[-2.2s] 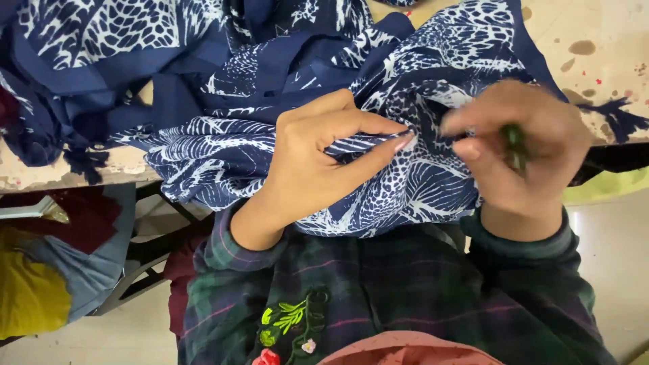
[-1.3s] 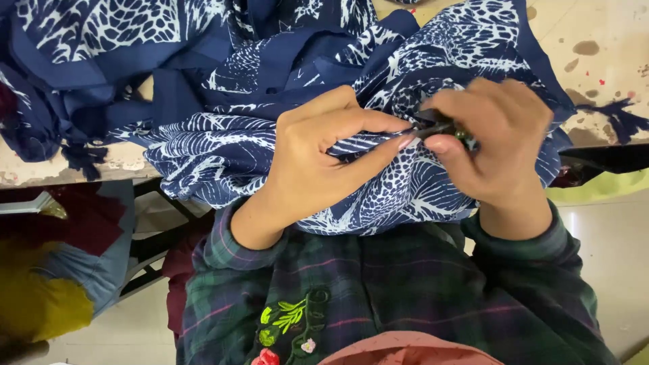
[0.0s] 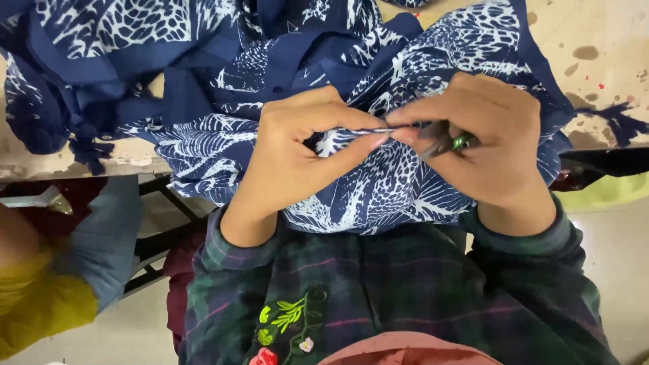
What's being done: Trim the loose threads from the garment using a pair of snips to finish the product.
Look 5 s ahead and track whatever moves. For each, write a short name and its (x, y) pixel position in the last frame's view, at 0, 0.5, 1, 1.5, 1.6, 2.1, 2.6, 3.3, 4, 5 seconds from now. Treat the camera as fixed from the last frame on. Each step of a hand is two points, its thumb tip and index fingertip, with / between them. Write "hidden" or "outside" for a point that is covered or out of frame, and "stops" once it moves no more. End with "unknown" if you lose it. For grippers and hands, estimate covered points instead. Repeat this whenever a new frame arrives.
green-handled thread snips: (448, 142) (440, 147) (454, 148) (449, 120) (438, 125) (422, 130) (418, 127) (411, 129) hidden hidden
navy and white patterned garment: (385, 172) (387, 174) (391, 174) (388, 172) (389, 172) (387, 173) (387, 175) (388, 175) (381, 150) (376, 167)
left hand: (381, 134)/(384, 125) (396, 138)/(393, 135) (399, 137)/(400, 130) (396, 140)/(396, 136) (396, 139)/(397, 136) (393, 143)/(396, 136) (393, 140)/(393, 133) (391, 136)/(392, 129) (246, 114)/(260, 48) (48, 97)/(28, 94)
right hand: (400, 126)/(398, 118) (408, 124)/(407, 130) (431, 120)/(417, 124) (452, 135)/(437, 113) (441, 138)/(426, 120) (425, 142)/(421, 119) (423, 137)/(424, 119) (410, 139)/(425, 119) unknown

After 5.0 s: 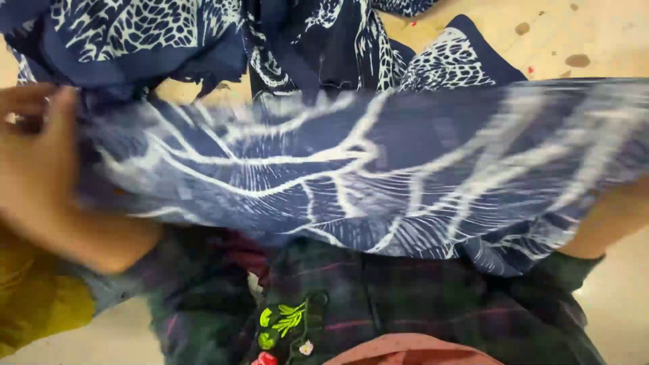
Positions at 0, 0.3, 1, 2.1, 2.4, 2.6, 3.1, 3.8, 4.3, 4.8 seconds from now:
green-handled thread snips: hidden (625, 120) (587, 128) (561, 110) (553, 104) (413, 142) (445, 134) (427, 148) (439, 116) (397, 135)
navy and white patterned garment: (370, 167) (423, 173) (435, 166) (401, 159) (398, 149) (388, 167) (389, 161) (391, 169) (396, 159) (396, 165)
left hand: (67, 95)/(50, 92) (379, 108)/(391, 60) (424, 129)/(451, 109) (279, 137)/(283, 147) (303, 116)/(309, 130) (334, 125)/(317, 136) (347, 136)/(373, 117) (383, 142)/(384, 135) stops

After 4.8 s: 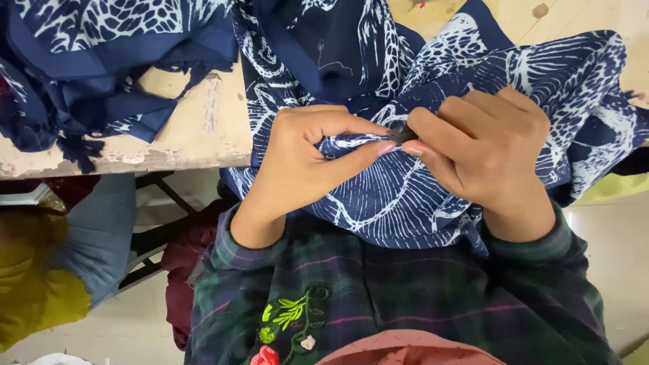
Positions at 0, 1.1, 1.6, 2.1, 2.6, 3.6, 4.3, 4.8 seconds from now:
green-handled thread snips: (406, 134) (412, 141) (490, 121) (498, 101) (409, 130) (414, 134) hidden hidden
navy and white patterned garment: (406, 172) (404, 178) (407, 166) (406, 168) (401, 173) (398, 178) (409, 152) (413, 148)
left hand: (390, 146)/(390, 136) (387, 147)/(393, 138) (374, 160)/(378, 126) (369, 146)/(374, 126) (375, 148)/(379, 138) (380, 148)/(383, 142) (294, 164)/(292, 156) (252, 124)/(239, 98)
right hand: (406, 146)/(417, 122) (398, 155)/(411, 120) (445, 113)/(440, 111) (453, 97)/(440, 95) (410, 145)/(412, 113) (403, 151)/(412, 115) (646, 51)/(633, 46) unknown

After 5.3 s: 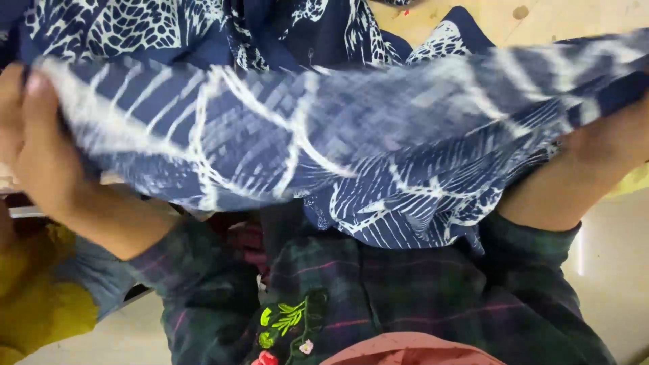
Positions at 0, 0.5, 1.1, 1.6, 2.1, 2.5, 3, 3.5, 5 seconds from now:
green-handled thread snips: hidden (646, 98) (576, 82) (439, 121) (448, 121) (454, 130) (490, 121) (481, 130) (439, 116)
navy and white patterned garment: (375, 142) (415, 163) (407, 158) (394, 163) (394, 164) (393, 164) (401, 167) (397, 164) (394, 164)
left hand: (51, 82)/(39, 71) (419, 90)/(457, 52) (406, 124)/(404, 107) (402, 124)/(398, 113) (402, 129)/(400, 118) (400, 130)/(400, 114) (390, 146)/(390, 114) (388, 124)/(384, 111) (384, 127)/(385, 118)
right hand: (645, 55)/(643, 49) (602, 71)/(610, 60) (531, 62)/(529, 60) (443, 128)/(451, 91) (425, 135)/(419, 107) (431, 126)/(426, 108) (451, 113)/(444, 101) (431, 129)/(429, 125) (418, 131)/(418, 106)

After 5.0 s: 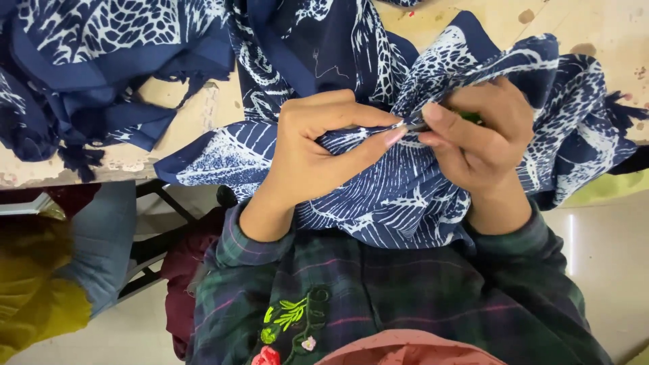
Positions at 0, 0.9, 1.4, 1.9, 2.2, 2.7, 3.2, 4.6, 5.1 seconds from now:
green-handled thread snips: (451, 121) (481, 133) (469, 123) (416, 141) (466, 113) (419, 129) (422, 129) hidden hidden
navy and white patterned garment: (406, 170) (409, 170) (409, 170) (404, 178) (413, 172) (412, 172) (413, 172) (407, 150) (401, 144)
left hand: (396, 132)/(397, 123) (393, 147)/(400, 110) (393, 137)/(396, 125) (391, 132)/(397, 127) (411, 144)/(405, 144) (403, 138)/(400, 135) (404, 138)/(400, 135) (238, 121)/(253, 118) (201, 108)/(215, 121)
right hand: (428, 136)/(430, 110) (437, 127)/(433, 111) (430, 117)/(419, 106) (422, 116)/(411, 121) (453, 132)/(428, 92) (422, 144)/(429, 112) (425, 143)/(436, 117) (628, 62)/(601, 71) unknown

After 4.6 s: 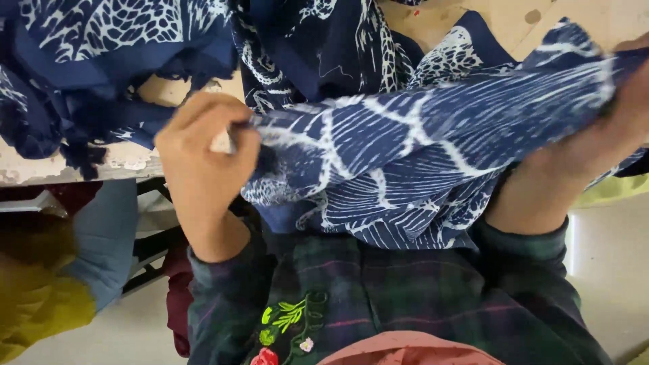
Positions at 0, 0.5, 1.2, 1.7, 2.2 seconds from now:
green-handled thread snips: hidden hidden (515, 113) (432, 136) (451, 124)
navy and white patterned garment: (411, 152) (404, 146) (405, 154) (405, 174) (396, 159)
left hand: (240, 122)/(255, 119) (203, 110)/(217, 122) (322, 115)/(334, 127) (359, 170)/(349, 103) (298, 103)/(268, 148)

